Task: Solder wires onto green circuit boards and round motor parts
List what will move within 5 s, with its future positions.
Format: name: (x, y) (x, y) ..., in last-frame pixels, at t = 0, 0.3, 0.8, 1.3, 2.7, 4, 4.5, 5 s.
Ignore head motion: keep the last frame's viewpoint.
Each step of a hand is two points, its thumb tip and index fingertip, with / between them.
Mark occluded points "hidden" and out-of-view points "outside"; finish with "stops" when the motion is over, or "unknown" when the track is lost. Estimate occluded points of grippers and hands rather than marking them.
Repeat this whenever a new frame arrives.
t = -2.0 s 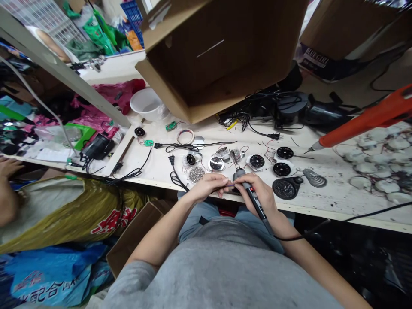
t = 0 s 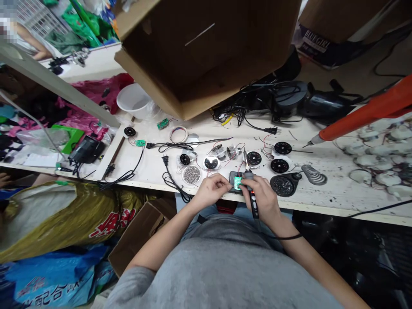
soldering iron: (252, 194) (252, 195) (277, 206) (286, 232) (290, 237) (277, 226) (276, 225) (272, 227)
left hand: (235, 186)/(228, 189) (234, 187)/(228, 190) (232, 188)/(231, 190) (231, 188)/(232, 191) (229, 188)/(231, 192) (227, 185)/(229, 188) stops
right hand: (242, 185)/(240, 181) (242, 187)/(237, 181) (256, 195)/(252, 186) (266, 218)/(260, 207) (267, 221)/(262, 209) (257, 211)/(252, 204) (256, 211)/(251, 203) (254, 210)/(248, 204)

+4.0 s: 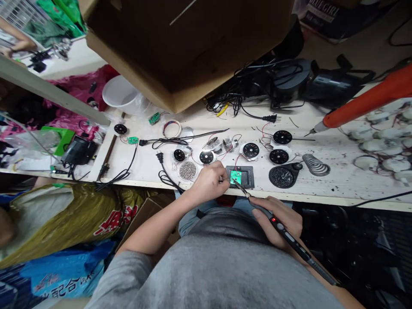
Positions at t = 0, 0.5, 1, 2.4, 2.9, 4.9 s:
soldering iron: (276, 222) (274, 221) (270, 223) (250, 186) (250, 185) hidden
green circuit board: (236, 178) (236, 178) (236, 178) (236, 178) (237, 177) (125, 149)
black power cord with plug: (164, 176) (164, 175) (165, 176) (169, 179) (182, 189) outside
round black and white motor: (250, 150) (250, 150) (250, 150) (250, 150) (250, 150) (99, 145)
left hand: (224, 180)/(225, 184) (223, 179)/(225, 182) (222, 178)/(223, 182) (228, 180)/(226, 182) (178, 192)/(182, 186) outside
right hand: (254, 207)/(249, 200) (254, 206)/(247, 199) (251, 205)/(244, 200) (239, 177)/(235, 171) (241, 176)/(235, 171) unknown

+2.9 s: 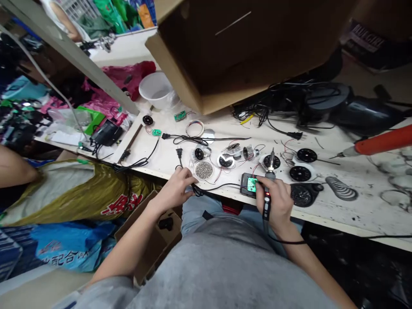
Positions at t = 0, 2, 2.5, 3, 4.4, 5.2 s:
soldering iron: (268, 194) hidden hidden (279, 209) (293, 227) (279, 216)
green circuit board: (252, 185) (147, 139) (164, 137) stops
black power cord with plug: (193, 186) (66, 45) (128, 154) (131, 161) stops
round black and white motor: (272, 162) (134, 129) (144, 136) stops
left hand: (191, 188)/(196, 183) (67, 64)/(64, 63) (121, 159)/(123, 157) (167, 179)/(173, 175) (226, 223)/(224, 222) (222, 224)/(225, 227)

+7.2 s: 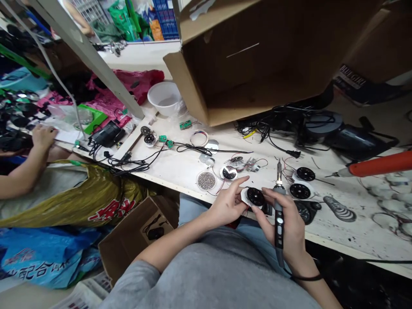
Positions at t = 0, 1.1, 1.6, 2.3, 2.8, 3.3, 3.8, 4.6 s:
soldering iron: (279, 216) (285, 180) (266, 171) (282, 192) (275, 192) (262, 189) (265, 188) (276, 202)
round black and white motor: (254, 197) (278, 162) stops
round black and white motor: (250, 165) hidden (250, 165) (269, 171) (264, 172) (252, 170) (255, 173) (251, 167)
left hand: (249, 205)/(250, 178) (248, 166)/(258, 154) (240, 165)/(242, 158) (260, 177)/(248, 164) (261, 169)/(253, 165) (259, 169)/(252, 168) (230, 160)/(226, 158) (177, 123)/(180, 116)
right hand: (255, 204)/(266, 189) (274, 172)/(276, 160) (262, 166)/(254, 158) (274, 187)/(268, 180) (268, 185)/(261, 178) (264, 181)/(257, 173) (263, 180)/(252, 173) (267, 188)/(260, 187)

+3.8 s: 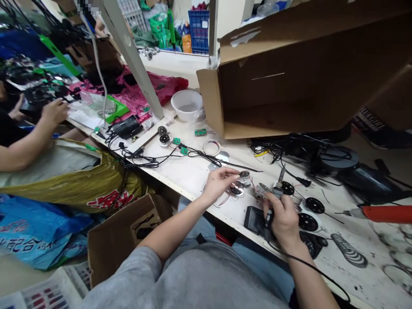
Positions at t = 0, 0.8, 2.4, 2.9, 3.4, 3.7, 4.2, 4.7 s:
soldering iron: (271, 210) (282, 226) hidden hidden (295, 236) (310, 238) (292, 237) (271, 241)
green circuit board: (200, 132) (198, 127) hidden (258, 208) (265, 206) (276, 206) (260, 204) (246, 208)
left hand: (241, 174)/(236, 172) (193, 128)/(197, 123) unknown
right hand: (269, 201)/(260, 192) (274, 211)/(268, 208) unknown

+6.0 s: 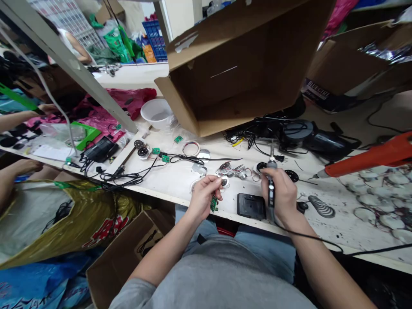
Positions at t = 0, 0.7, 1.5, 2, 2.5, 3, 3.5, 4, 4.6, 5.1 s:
soldering iron: (271, 185) (262, 196) (269, 206) (288, 215) (338, 249) (312, 234) (307, 231) (306, 230) (307, 236) (337, 244)
round black and white motor: (242, 172) (248, 177) (252, 184) (251, 188) stops
green circuit board: (214, 203) (221, 211) (237, 212) hidden hidden hidden hidden hidden hidden hidden
left hand: (227, 178)/(220, 183) (233, 185)/(227, 190) (251, 194)/(242, 196) (256, 203)/(251, 208) (253, 214)/(255, 220) (250, 215)/(253, 220) (248, 214)/(252, 221) (249, 215)/(253, 221) (250, 216)/(253, 221) (225, 203)/(228, 205)
right hand: (261, 178)/(256, 174) (255, 186)/(246, 185) (263, 196)/(253, 194) (272, 203)/(265, 197) (301, 229)/(294, 216) (277, 213)/(273, 210) (275, 210)/(270, 209) (273, 211)/(268, 208) (273, 213)/(267, 210) (300, 223)/(295, 216)

